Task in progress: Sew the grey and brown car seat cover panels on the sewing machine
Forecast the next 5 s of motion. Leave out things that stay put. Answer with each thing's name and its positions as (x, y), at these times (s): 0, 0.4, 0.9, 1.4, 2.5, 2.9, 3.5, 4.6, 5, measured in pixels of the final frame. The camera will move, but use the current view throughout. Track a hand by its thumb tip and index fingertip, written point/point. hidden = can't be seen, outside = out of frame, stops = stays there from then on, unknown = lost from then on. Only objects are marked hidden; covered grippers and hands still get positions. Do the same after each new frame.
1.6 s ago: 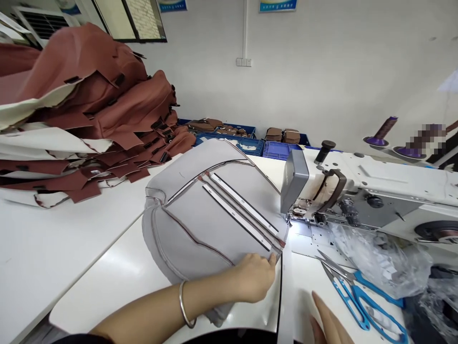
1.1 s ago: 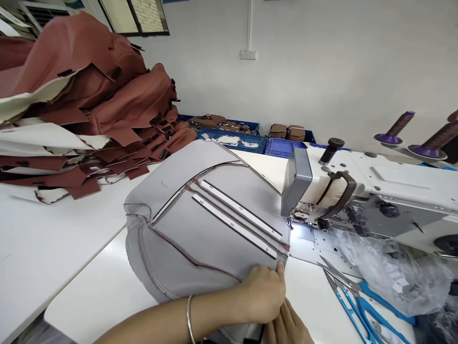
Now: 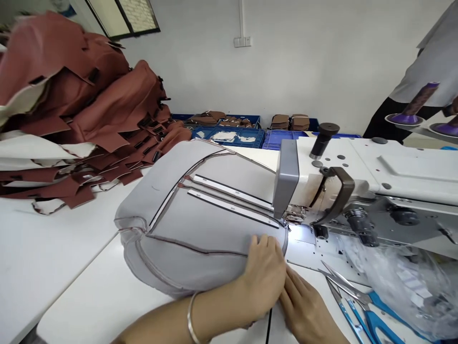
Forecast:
grey and brown car seat cover: (204, 218) (203, 220) (203, 210) (205, 215) (202, 211) (195, 246) (200, 208) (192, 273) (189, 258)
long pale strip with black edge: (273, 325) (265, 337) (272, 310) (273, 327) (279, 322) outside outside (283, 326) (283, 321)
left hand: (279, 260)/(278, 252) (279, 267)/(284, 250) (283, 246)/(283, 243) (274, 246)/(274, 249) (272, 233)/(272, 231) (267, 236)/(267, 239) (271, 240)/(271, 242) (289, 252)/(289, 250) (260, 270)/(273, 243)
right hand: (283, 295)/(271, 279) (274, 316)/(265, 300) (283, 282)/(271, 273) (282, 310)/(272, 290) (290, 278)/(279, 266) (251, 291)/(255, 258) (269, 284)/(257, 269) (292, 294)/(281, 286) (294, 303)/(279, 287)

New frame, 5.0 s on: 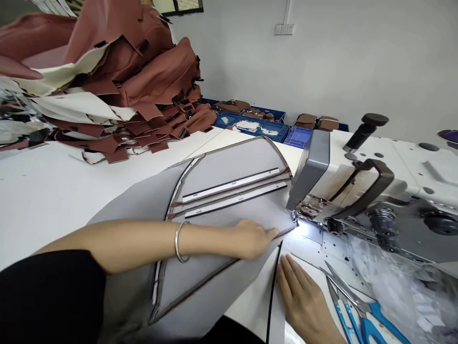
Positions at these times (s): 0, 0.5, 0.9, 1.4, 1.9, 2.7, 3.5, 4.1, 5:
grey and brown car seat cover: (200, 225) (199, 238) (204, 211) (198, 228) (205, 231) (228, 214) (216, 231) (231, 222) (243, 199)
long pale strip with black edge: (276, 298) (274, 317) (274, 317) (273, 287) (255, 324) (278, 284) (256, 338) (265, 304) hidden
left hand: (262, 252)/(279, 232) (278, 252)/(294, 244) (259, 255)/(282, 240) (252, 281)/(278, 251) (267, 289)/(287, 252) (285, 252)/(294, 235) (255, 294)/(276, 259) (274, 279)/(290, 244) (284, 280)/(291, 262)
right hand: (289, 288)/(277, 270) (282, 286)/(271, 287) (215, 263)/(209, 255) (272, 327)/(264, 307) (266, 313)/(260, 296) (289, 267)/(279, 252) (263, 319)/(258, 297) (278, 287)/(265, 269) (284, 269)/(277, 252)

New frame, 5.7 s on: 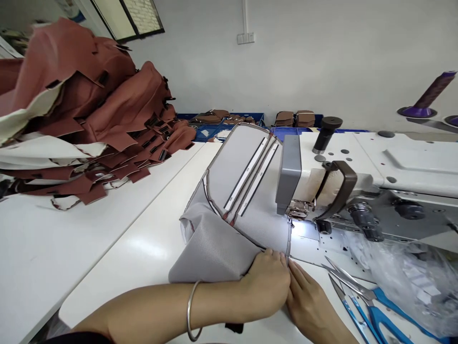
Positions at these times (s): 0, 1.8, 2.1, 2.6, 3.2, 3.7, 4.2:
grey and brown car seat cover: (233, 215) (240, 205) (243, 199) (240, 194) (238, 194) (237, 195) (237, 191)
left hand: (281, 278)/(281, 266) (278, 265)/(284, 259) (280, 256)/(293, 253) (281, 248)/(286, 245) (283, 258)/(289, 239) (283, 251)/(288, 238) (279, 247)/(288, 233)
right hand: (291, 290)/(277, 270) (296, 270)/(284, 253) (295, 266)/(284, 250) (298, 254)/(284, 240) (298, 260)/(288, 253) (298, 257)/(288, 248) (392, 293)/(379, 276)

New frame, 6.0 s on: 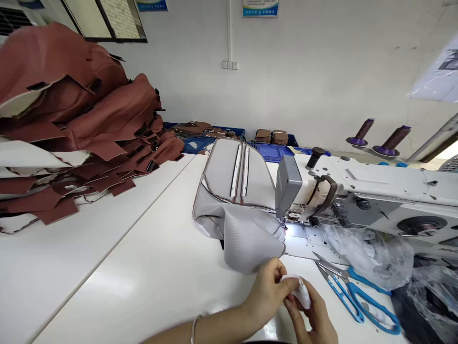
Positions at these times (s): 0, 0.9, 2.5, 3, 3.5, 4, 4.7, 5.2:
grey and brown car seat cover: (238, 205) (238, 205) (238, 195) (240, 200) (241, 199) (238, 196) (234, 194) (233, 199)
small white label: (301, 291) (303, 301) (290, 252) (289, 250) (288, 248) (287, 246) (287, 247) hidden
left hand: (299, 279)/(284, 278) (314, 320)/(307, 308) (283, 253)/(284, 249) (255, 206)/(245, 209) (288, 254)/(291, 246) (273, 246)/(279, 238) (280, 247)/(281, 245) (281, 257)/(282, 254)
right hand: (293, 301)/(301, 283) (307, 300)/(308, 296) (293, 242)/(291, 240) unknown

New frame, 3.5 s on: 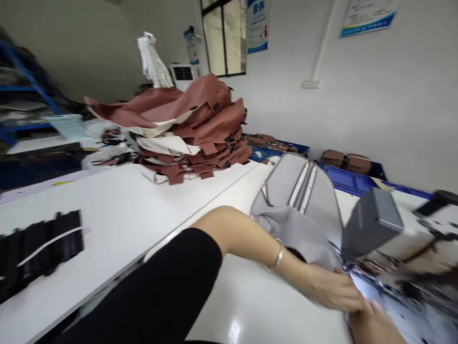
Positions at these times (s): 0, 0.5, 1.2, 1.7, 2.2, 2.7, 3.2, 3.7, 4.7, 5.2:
grey and brown car seat cover: (301, 215) (298, 211) (294, 207) (292, 212) (290, 212) (291, 212) (291, 211) (289, 216) (292, 213) (293, 207)
left hand: (349, 306)/(355, 299) (329, 284)/(338, 280) (340, 291)/(341, 290) (337, 303)/(339, 302) (334, 305)/(338, 306) (335, 303)/(340, 305) (337, 299)/(340, 303) (342, 307)/(343, 314) (347, 299)/(348, 296) (345, 281)/(340, 278)
right hand: (360, 305)/(352, 302) (354, 295)/(348, 288) (350, 287)/(344, 282) (356, 288)/(356, 280) (351, 283)/(345, 282) (354, 295)/(345, 277) (354, 290)/(348, 280) (353, 291)/(345, 287) (353, 292)/(346, 282) (348, 283)/(345, 286)

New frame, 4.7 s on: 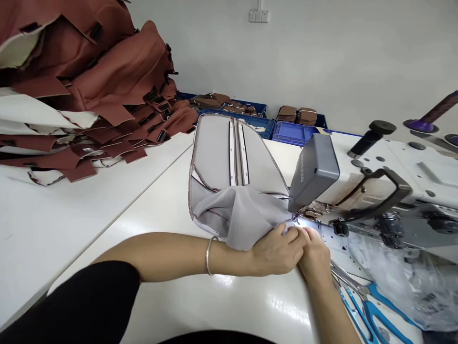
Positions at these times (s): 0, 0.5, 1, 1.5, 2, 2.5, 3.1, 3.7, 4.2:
grey and brown car seat cover: (236, 184) (237, 177) (234, 183) (233, 190) (226, 195) (225, 191) (225, 190) (225, 188) (223, 184)
left hand: (292, 250)/(293, 245) (291, 234)/(287, 231) (285, 238)/(286, 239) (291, 247)/(291, 250) (287, 251)/(292, 252) (290, 244)/(289, 247) (287, 245)/(288, 245) (293, 239)/(292, 240) (294, 237)/(293, 235)
right hand: (298, 237)/(293, 231) (294, 231)/(292, 234) (297, 235)/(293, 235) (301, 235)/(297, 237) (299, 241)/(295, 245) (307, 234)/(300, 227) (303, 236)/(293, 231) (313, 233)/(305, 226) (313, 233)/(305, 226)

